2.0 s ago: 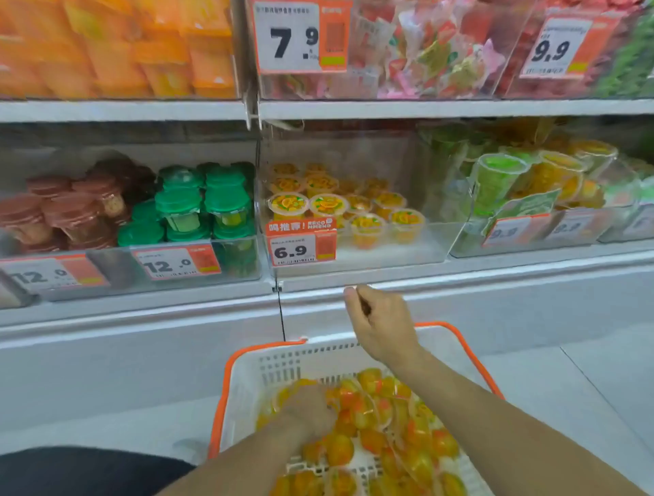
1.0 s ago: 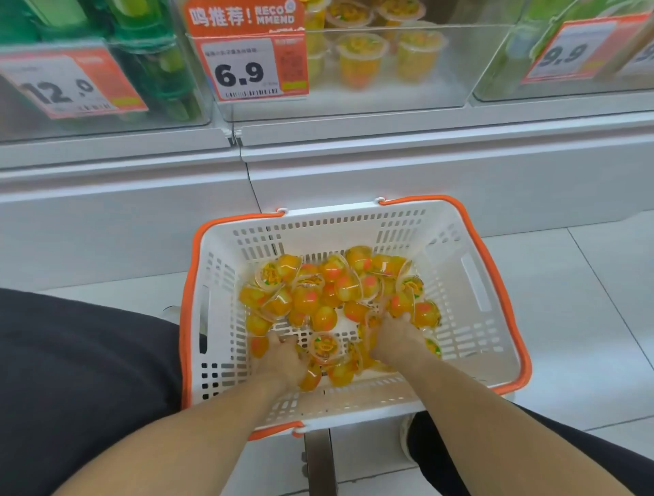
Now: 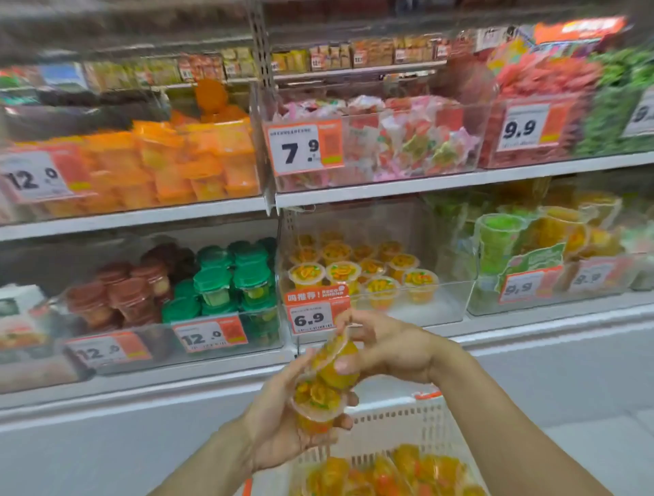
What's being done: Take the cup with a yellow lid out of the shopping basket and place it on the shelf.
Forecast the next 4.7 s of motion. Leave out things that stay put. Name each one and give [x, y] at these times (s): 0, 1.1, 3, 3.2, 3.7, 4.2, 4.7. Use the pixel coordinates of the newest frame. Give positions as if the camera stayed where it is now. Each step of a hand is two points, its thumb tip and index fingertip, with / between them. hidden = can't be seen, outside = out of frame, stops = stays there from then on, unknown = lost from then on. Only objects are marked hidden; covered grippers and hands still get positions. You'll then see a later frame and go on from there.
yellow-lidded jelly cup: [336, 363] [364, 238] [360, 231] stops
yellow-lidded jelly cup: [317, 402] hidden [365, 248] stops
right hand: [340, 378]/[337, 342] [351, 255]/[370, 231] [368, 264]/[362, 236] [382, 257]/[376, 239] outside/[431, 494] outside outside

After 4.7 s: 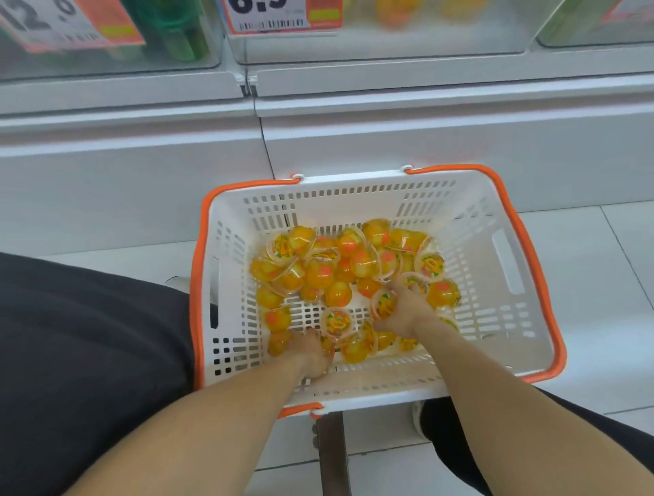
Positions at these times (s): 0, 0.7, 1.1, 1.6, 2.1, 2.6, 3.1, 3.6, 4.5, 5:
yellow-lidded jelly cup: [385, 304] [389, 231] outside outside outside outside outside stops
yellow-lidded jelly cup: [325, 348] [328, 284] [340, 98] [401, 21] [427, 63] [415, 65] outside outside outside outside
left hand: [333, 350]/[321, 344] [351, 297]/[337, 267] [391, 108]/[375, 60] [457, 35]/outside [479, 73]/outside [457, 82]/[416, 1] outside outside [408, 63]/outside unknown
right hand: [372, 324]/[385, 283] [366, 207]/[379, 236] outside outside outside outside outside outside outside unknown

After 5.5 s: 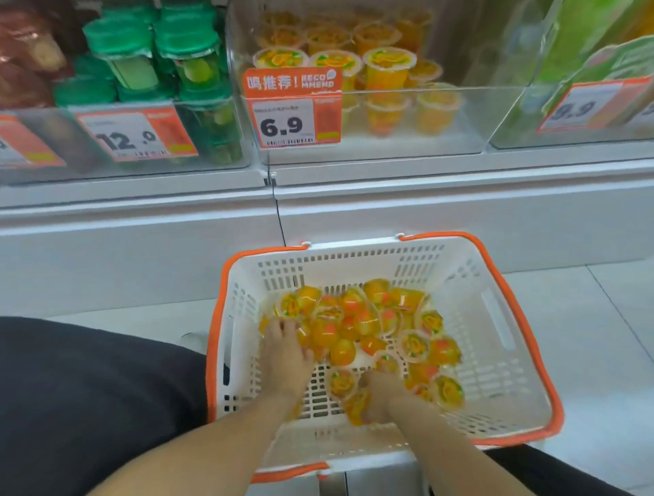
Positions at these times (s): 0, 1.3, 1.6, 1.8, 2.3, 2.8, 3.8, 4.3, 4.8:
yellow-lidded jelly cup: [358, 407] hidden [383, 279] [435, 91] [439, 32] [421, 34] stops
yellow-lidded jelly cup: hidden [326, 319] [308, 229] [314, 234] [381, 204] [387, 197] [458, 65] [449, 84] [439, 82]
left hand: [305, 345]/[302, 323] [341, 342]/[336, 329] [319, 263]/[306, 217] [329, 263]/[315, 211] [401, 206]/[370, 159] [410, 200]/[381, 162] [393, 108]/[398, 68] [387, 139]/[393, 133] [392, 158]/[399, 155]
right hand: [364, 411]/[364, 383] [372, 413]/[364, 396] [378, 291]/[363, 270] [434, 89]/[419, 99] [452, 33]/[455, 40] [455, 12]/[459, 42] [479, 33]/[480, 44] [474, 66]/[477, 74] [464, 67]/[463, 78]

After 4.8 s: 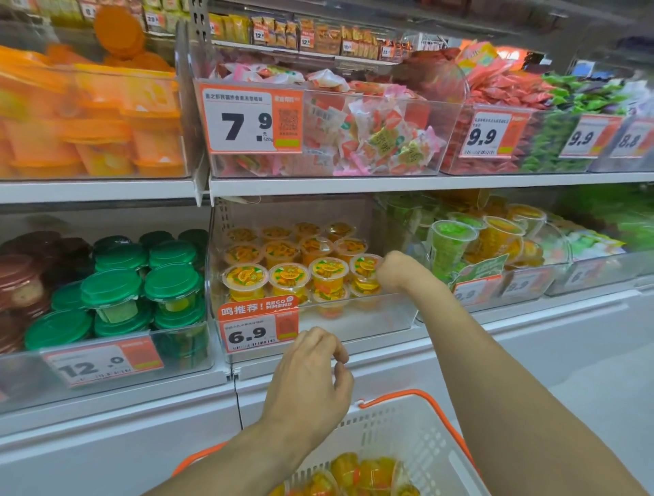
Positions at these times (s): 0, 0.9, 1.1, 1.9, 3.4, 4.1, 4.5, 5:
yellow-lidded jelly cup: hidden outside outside outside [329, 357] [247, 296] hidden hidden
yellow-lidded jelly cup: hidden outside outside outside [256, 471] [256, 419] [259, 420] [269, 417]
left hand: [344, 358]/[350, 357] outside outside outside [282, 411]/[283, 437] [285, 366]/[269, 365] [289, 368]/[275, 365] [307, 378]/[282, 364]
right hand: [383, 270]/[384, 273] [336, 352]/[348, 376] outside outside [339, 316]/[304, 327] [224, 291]/[239, 291] [233, 295]/[257, 297] [225, 263]/[253, 294]

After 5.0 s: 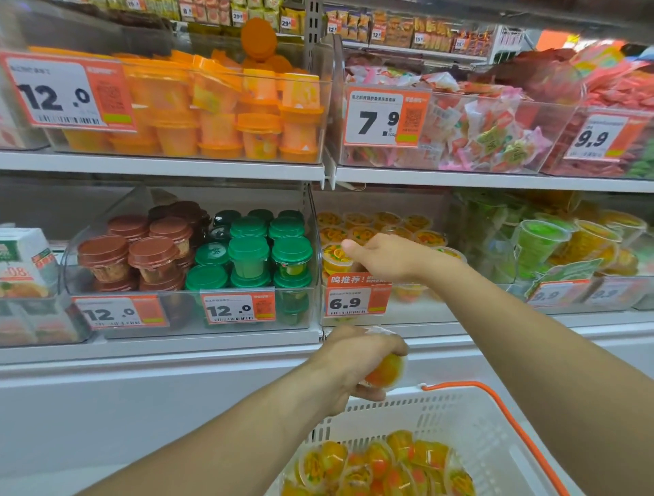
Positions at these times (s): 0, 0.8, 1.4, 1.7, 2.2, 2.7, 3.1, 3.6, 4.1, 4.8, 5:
yellow-lidded jelly cup: [382, 365] [408, 234] [400, 255] [398, 270] [395, 286] [387, 305] stops
yellow-lidded jelly cup: hidden hidden hidden hidden hidden hidden outside outside outside outside [416, 432]
yellow-lidded jelly cup: hidden hidden hidden hidden hidden hidden outside outside outside outside [366, 491]
left hand: [411, 341]/[382, 329] [373, 263]/[372, 243] [372, 290]/[366, 273] [376, 296]/[371, 274] [374, 292]/[367, 275] [367, 290]/[359, 270] [379, 447]/[374, 446] outside outside outside [389, 463]/[383, 477]
right hand: [339, 239]/[351, 269] [402, 236]/[404, 231] [389, 225]/[402, 248] [379, 236]/[416, 233] [371, 264]/[400, 278] [391, 245]/[392, 281] [421, 383]/[426, 409] outside outside outside [423, 435]/[404, 420]

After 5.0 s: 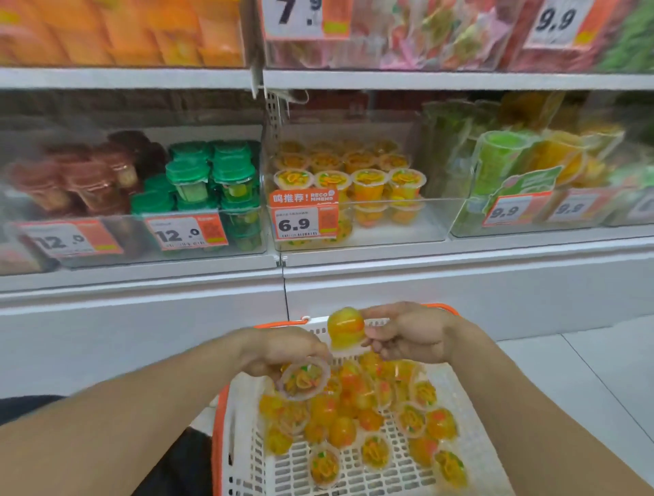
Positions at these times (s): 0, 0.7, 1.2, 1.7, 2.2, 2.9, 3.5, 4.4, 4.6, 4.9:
yellow-lidded jelly cup: [346, 327] [388, 159] [373, 213] [373, 222] stops
yellow-lidded jelly cup: [304, 378] [357, 281] [354, 282] [354, 284] [363, 195] [418, 203] [409, 220] stops
yellow-lidded jelly cup: [324, 465] hidden hidden hidden hidden hidden hidden hidden [335, 467] [344, 476]
yellow-lidded jelly cup: [451, 468] hidden hidden hidden hidden hidden hidden hidden [464, 449] [462, 445]
left hand: [333, 360]/[330, 373] [377, 257]/[370, 274] [370, 256]/[363, 273] [371, 256]/[363, 275] [357, 160]/[361, 178] [366, 224]/[360, 206] [364, 225]/[362, 208] [347, 467]/[329, 431] [352, 481]/[324, 431] [346, 494]/[336, 452]
right hand: [364, 336]/[347, 324] [376, 160]/[403, 157] [367, 184]/[391, 192] [363, 191]/[386, 213] [366, 175]/[366, 178] [401, 176]/[432, 178] [398, 178]/[412, 207] [436, 472]/[445, 444] [442, 464]/[447, 443] [442, 472]/[449, 438]

